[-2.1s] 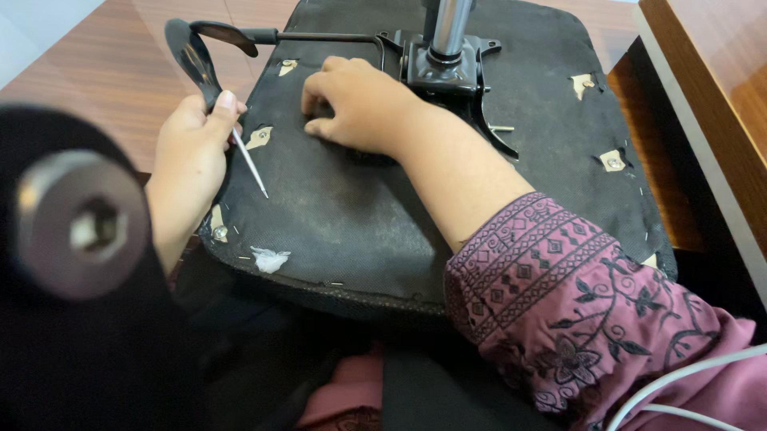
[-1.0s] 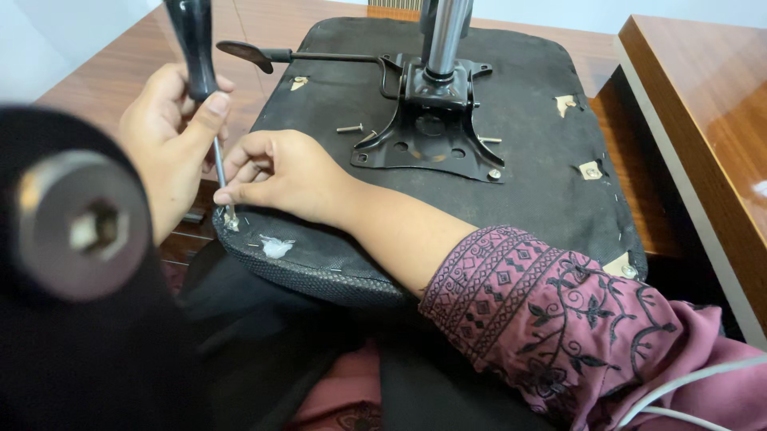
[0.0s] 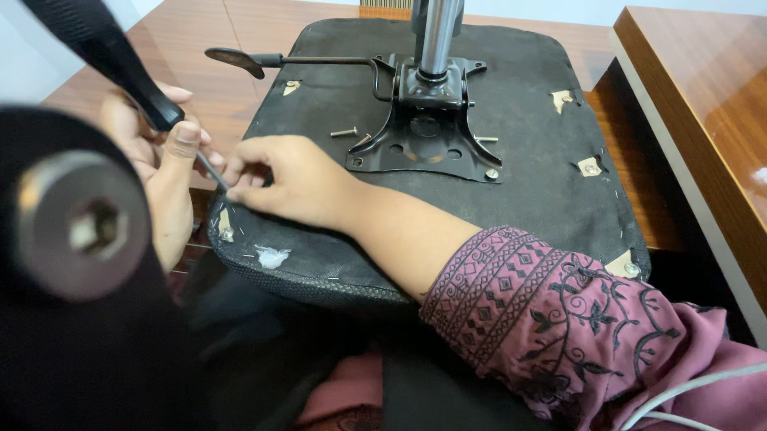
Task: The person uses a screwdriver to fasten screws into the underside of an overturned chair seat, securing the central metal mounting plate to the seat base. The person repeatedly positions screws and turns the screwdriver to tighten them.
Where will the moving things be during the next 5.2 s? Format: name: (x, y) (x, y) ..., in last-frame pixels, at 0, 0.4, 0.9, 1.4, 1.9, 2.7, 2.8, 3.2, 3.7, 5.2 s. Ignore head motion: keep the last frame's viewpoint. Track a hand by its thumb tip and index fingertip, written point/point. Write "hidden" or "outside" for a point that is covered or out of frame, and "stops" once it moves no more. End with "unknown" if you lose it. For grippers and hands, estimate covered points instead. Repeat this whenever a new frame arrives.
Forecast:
black-handled screwdriver: (144, 96) (143, 119) (180, 156) (257, 200) (260, 206) (279, 187) (280, 186) (280, 184) (284, 183) (289, 185)
black chair seat with metal mounting plate and post: (425, 142) (425, 142) (425, 142) (425, 142) (413, 148) stops
left hand: (199, 123)/(182, 102) (207, 131)/(189, 112) (231, 155)/(224, 145) (271, 203)/(283, 183) (267, 193)/(279, 182) (277, 179)/(290, 165) (280, 177)/(290, 164) (285, 175)/(290, 164) (278, 181)/(294, 165) (289, 179)/(296, 169)
right hand: (229, 200)/(227, 187) (257, 173)/(261, 159) (347, 112)/(352, 104) (398, 113)/(443, 53) (400, 112)/(436, 58) (405, 102)/(440, 55) (406, 99)/(443, 59) (406, 98)/(437, 62) (396, 99)/(436, 67) (393, 98)/(431, 60)

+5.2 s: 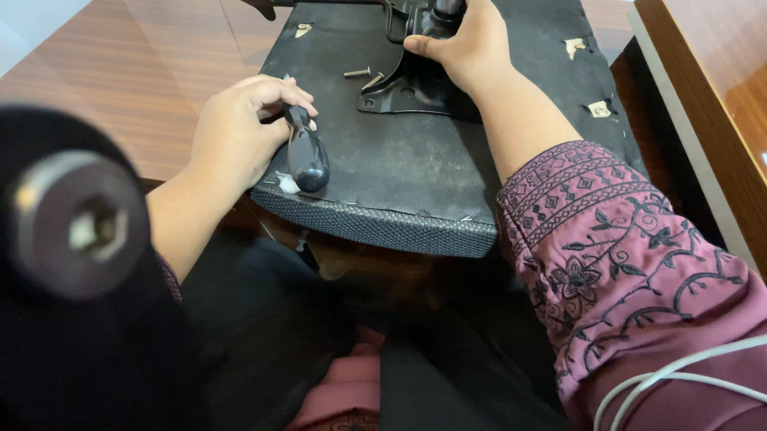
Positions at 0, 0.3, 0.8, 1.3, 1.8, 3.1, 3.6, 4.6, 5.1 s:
black-handled screwdriver: (301, 132) (300, 132) (301, 132) (300, 135) (300, 134) (350, 29) outside (515, 5) outside
black chair seat with metal mounting plate and post: (429, 89) (428, 90) (429, 88) (430, 91) (431, 89) (454, 72) stops
left hand: (301, 125)/(309, 114) (300, 126)/(308, 113) (301, 125)/(310, 113) (299, 127)/(308, 115) (296, 122)/(306, 112) (383, 24)/(393, 18) (483, 12)/(491, 11) (517, 28)/(521, 5) (511, 37)/(521, 5)
right hand: (409, 43)/(451, 1) (409, 44)/(451, 7) (409, 41)/(450, 6) (410, 44)/outside (426, 41)/outside (508, 61)/(508, 55) (514, 64)/(511, 56) (496, 67)/(506, 64) (487, 73)/(506, 70)

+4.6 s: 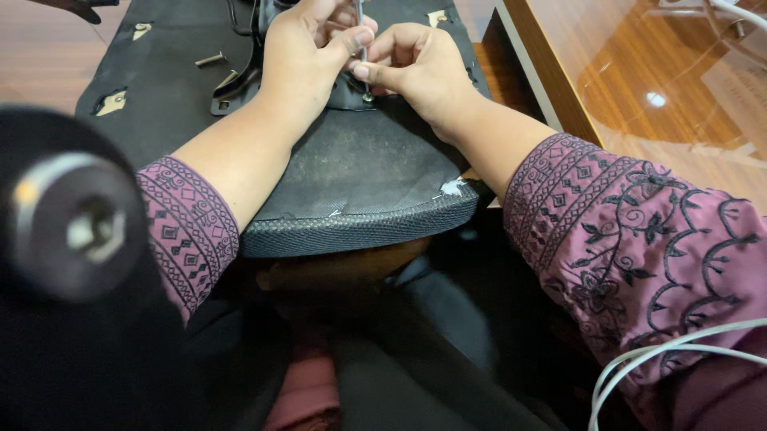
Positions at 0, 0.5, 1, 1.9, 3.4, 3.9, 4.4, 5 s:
black-handled screwdriver: (360, 10) outside outside outside outside stops
left hand: (367, 32)/(365, 9) (364, 41)/(366, 9) (356, 40)/(365, 18) (350, 35)/(356, 8) (337, 29)/(340, 10) stops
right hand: (356, 71)/(365, 67) (350, 77)/(367, 72) (347, 77)/(362, 76) (349, 66)/(346, 65) (359, 100)/(380, 93) (354, 98)/(359, 87) (360, 92)/(361, 86) (349, 99)/(377, 86)

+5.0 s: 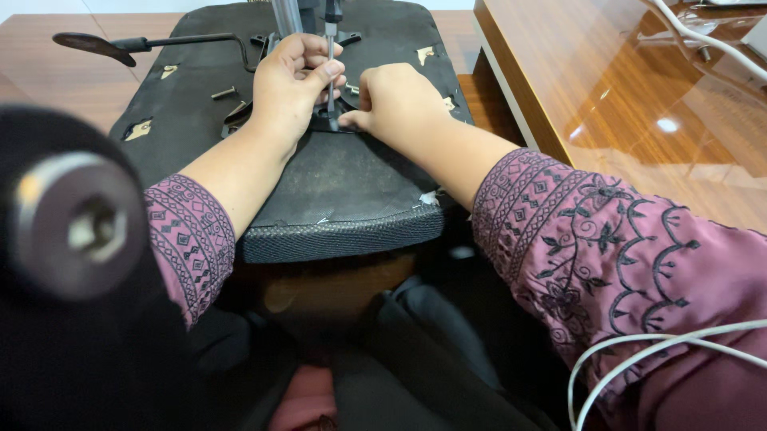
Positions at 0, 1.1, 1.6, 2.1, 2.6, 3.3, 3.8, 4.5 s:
right hand: (348, 124)/(374, 112) (352, 121)/(360, 100) (359, 122)/(358, 118) (370, 118)/(359, 123) (363, 119)/(352, 117) (356, 130)/(362, 114) (363, 121)/(356, 124) (365, 116)/(360, 117)

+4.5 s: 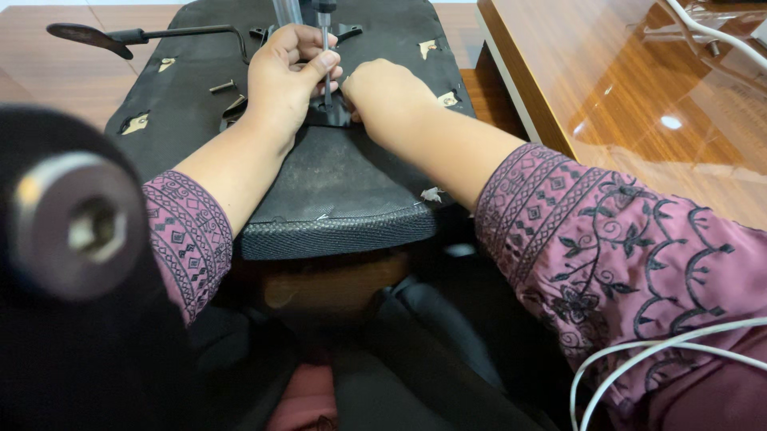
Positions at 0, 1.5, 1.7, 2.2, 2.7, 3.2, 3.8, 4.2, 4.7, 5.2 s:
black-handled screwdriver: (325, 7) (306, 11) (314, 10) (305, 12) (280, 19) (274, 27) (275, 18) (271, 24) (273, 20) (278, 24)
left hand: (335, 55)/(332, 42) (329, 56)/(335, 32) (336, 53)/(328, 48) (329, 52)/(323, 47) (314, 64)/(330, 56) (317, 74)/(319, 75) (321, 72)/(314, 55) (322, 76)/(315, 58) (322, 77)/(317, 62) (326, 79)/(322, 61)
right hand: (367, 110)/(362, 111) (339, 100)/(339, 89) (332, 102)/(344, 94) (332, 99)/(341, 93) (338, 98)/(344, 95) (329, 119)/(344, 112) (364, 110)/(361, 109) (367, 113)/(358, 108) (364, 124)/(362, 121) (379, 119)/(354, 121)

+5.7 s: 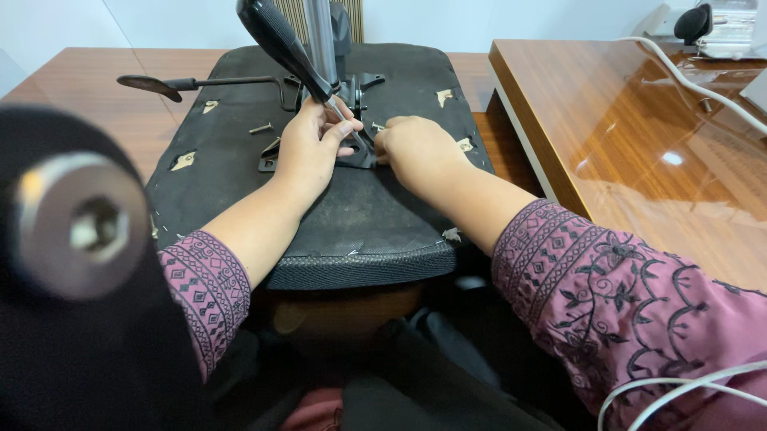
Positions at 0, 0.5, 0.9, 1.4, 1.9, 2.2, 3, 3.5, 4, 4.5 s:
right hand: (386, 158)/(386, 156) (379, 162)/(391, 154) (387, 156)/(398, 148) (376, 164)/(399, 157) (392, 158)/(374, 133) (382, 167)/(383, 154) (394, 158)/(376, 161) (382, 167)/(381, 152) (382, 166)/(384, 153) (383, 167)/(381, 160)

